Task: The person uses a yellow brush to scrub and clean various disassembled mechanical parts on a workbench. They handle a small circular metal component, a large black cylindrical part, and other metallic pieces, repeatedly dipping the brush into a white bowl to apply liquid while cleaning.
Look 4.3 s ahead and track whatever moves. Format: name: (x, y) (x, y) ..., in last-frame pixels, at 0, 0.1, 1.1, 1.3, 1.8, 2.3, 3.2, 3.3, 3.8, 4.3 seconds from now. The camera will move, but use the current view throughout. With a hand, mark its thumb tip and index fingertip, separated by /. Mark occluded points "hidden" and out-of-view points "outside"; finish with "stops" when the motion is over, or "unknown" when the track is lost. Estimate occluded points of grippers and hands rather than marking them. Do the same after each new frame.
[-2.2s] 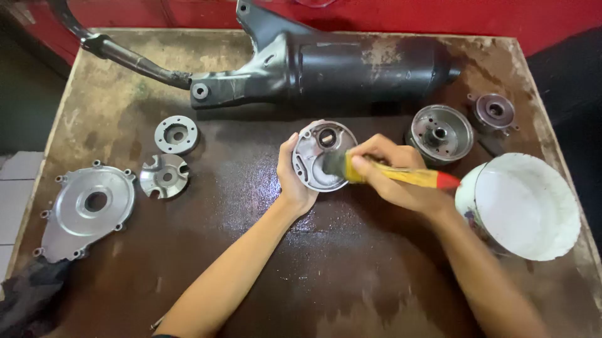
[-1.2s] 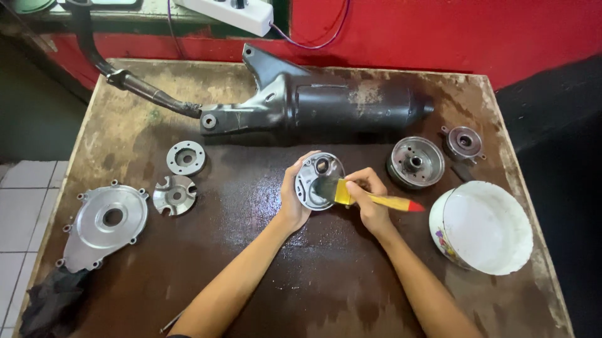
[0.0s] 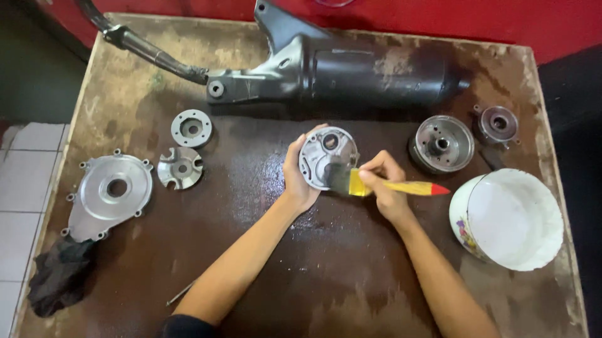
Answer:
yellow brush with red tip: (384, 185) (386, 180) (387, 176) (377, 186) (371, 186) (371, 186) (373, 183) (380, 174) (384, 179) (382, 181)
right hand: (366, 169)/(370, 168) (371, 164)/(373, 161) (372, 160)/(375, 157) (358, 172)/(359, 170) (351, 177)/(354, 173) (353, 174)/(356, 170) (353, 171)/(356, 167) (366, 158)/(372, 151) (368, 162)/(370, 157) (367, 166)/(370, 164)

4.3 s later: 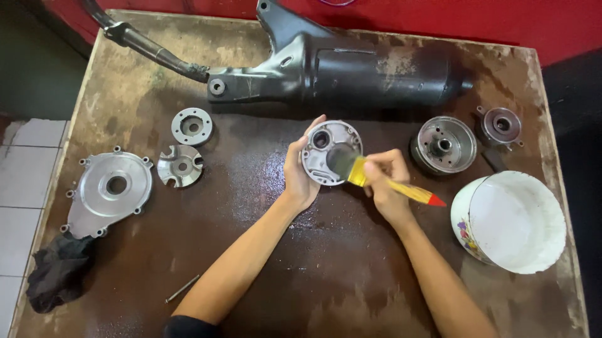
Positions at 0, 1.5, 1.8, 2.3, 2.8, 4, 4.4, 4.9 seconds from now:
yellow brush with red tip: (382, 180) (335, 181) (231, 214) (269, 205) (509, 52) (562, 134) (534, 220) (451, 130)
round silver cover with offset hole: (331, 152) (254, 183) (154, 242) (145, 255) (157, 246) stops
black exhaust muffler with pipe: (327, 72) (327, 72) (327, 72) (327, 72) (321, 77) (325, 102) (324, 106) (322, 108)
left hand: (304, 137)/(325, 117) (249, 158)/(250, 146) (146, 216)/(154, 204) (157, 213)/(147, 194) outside/(241, 7) (252, 36)/(248, 35) (248, 45)/(242, 43) (249, 48)/(246, 46)
right hand: (367, 166)/(370, 163) (309, 171)/(311, 166) (202, 218)/(204, 212) (242, 202)/(243, 197) (508, 24)/(504, 30) (542, 101)/(555, 102) (517, 211)/(521, 212) (439, 107)/(447, 99)

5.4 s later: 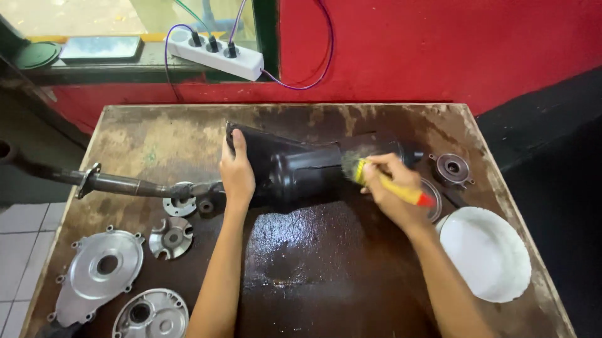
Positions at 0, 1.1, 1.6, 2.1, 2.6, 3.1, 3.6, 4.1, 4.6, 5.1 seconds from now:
yellow brush with red tip: (386, 182) (391, 177) (416, 159) (384, 178) (356, 182) (397, 184) (384, 198) (373, 200) (368, 180) (292, 172)
right hand: (380, 154)/(383, 152) (384, 155)/(387, 154) (395, 145)/(396, 145) (374, 159)/(375, 157) (348, 158)/(351, 154) (382, 170)/(390, 166) (369, 177)/(374, 171) (369, 179)/(376, 176) (347, 163)/(352, 159) (276, 158)/(277, 147)

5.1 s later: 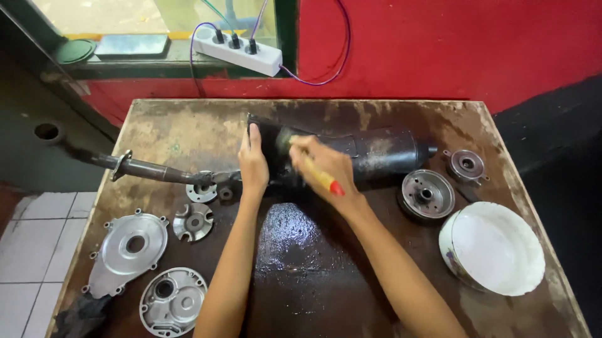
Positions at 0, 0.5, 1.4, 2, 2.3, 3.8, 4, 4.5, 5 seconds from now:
yellow brush with red tip: (309, 163) (289, 161) (384, 177) (469, 230) (520, 246) (414, 170) (360, 198) (414, 172) (361, 180)
black exhaust muffler with pipe: (313, 161) (315, 160) (310, 151) (320, 151) stops
left hand: (252, 127)/(252, 122) (236, 133)/(250, 124) (262, 108)/(259, 116) (291, 117)/(286, 102) (346, 163)/(341, 148) (314, 140)/(316, 127) (309, 140)/(311, 127) stops
right hand: (294, 149)/(295, 139) (269, 156)/(267, 143) (369, 161)/(374, 156) (448, 200)/(449, 198) (515, 236)/(519, 237) (386, 155)/(387, 156) (355, 177)/(358, 171) (415, 151)/(417, 149) (341, 164)/(343, 159)

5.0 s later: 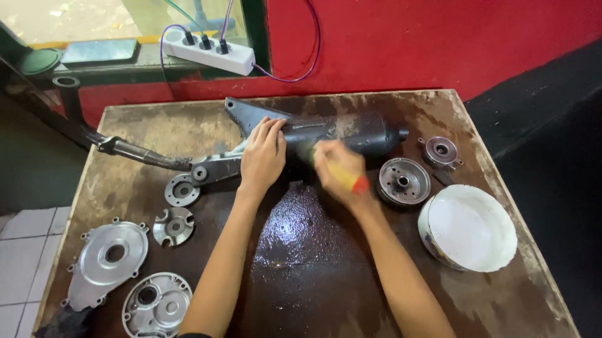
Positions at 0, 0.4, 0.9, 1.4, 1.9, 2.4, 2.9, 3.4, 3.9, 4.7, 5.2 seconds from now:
yellow brush with red tip: (334, 169) (371, 152) (338, 184) (386, 153) (335, 167) (354, 157) (392, 156) (356, 179) (374, 170) (480, 226) (500, 224)
small round metal housing with two tabs: (440, 151) (440, 151) (440, 151) (440, 151) (440, 151) (440, 151) (440, 151) (440, 151) (440, 151) (439, 155) (408, 152)
left hand: (281, 134)/(283, 121) (281, 134)/(282, 121) (282, 134)/(281, 121) (283, 136)/(281, 124) (282, 135)/(281, 123) (281, 134)/(281, 123) (282, 135)/(283, 122) (285, 133)/(284, 122) (297, 135)/(296, 122) (447, 173)/(447, 144) (432, 157)/(393, 137)
right hand: (314, 155)/(315, 150) (350, 138)/(350, 142) (325, 164)/(329, 158) (382, 132)/(383, 131) (313, 154)/(313, 146) (357, 130)/(358, 125) (374, 139)/(374, 140) (345, 157)/(347, 149) (378, 143)/(378, 142) (466, 220)/(467, 219) (476, 194)/(474, 189)

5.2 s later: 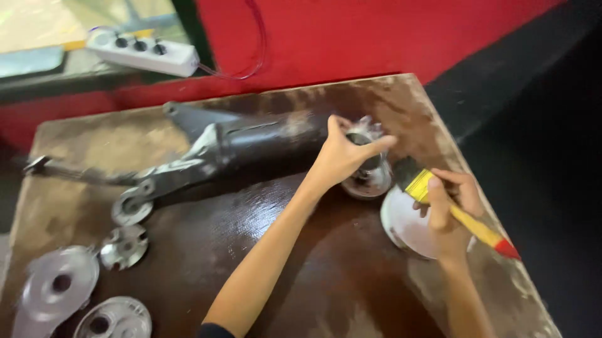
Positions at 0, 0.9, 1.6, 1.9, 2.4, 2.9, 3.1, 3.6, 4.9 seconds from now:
yellow brush with red tip: (453, 208) (299, 220) (303, 226) (308, 215) (311, 207) (308, 204) (312, 206) (305, 210) (302, 220)
small round metal housing with two tabs: (364, 141) (267, 202) (257, 201) (252, 199) (254, 200) (258, 201) (259, 203) (266, 204) (269, 203)
left hand: (386, 145)/(348, 126) (242, 183)/(265, 182) (221, 184)/(251, 181) (214, 184)/(247, 179) (219, 185)/(250, 181) (228, 185)/(254, 182) (231, 184)/(257, 182) (246, 186)/(263, 185) (249, 185)/(267, 186)
right hand: (429, 180)/(429, 174) (283, 204)/(280, 199) (287, 209)/(284, 206) (286, 209)/(285, 208) (293, 202)/(292, 201) (296, 196)/(296, 191) (294, 198)/(292, 195) (296, 199)/(294, 194) (285, 209)/(283, 205)

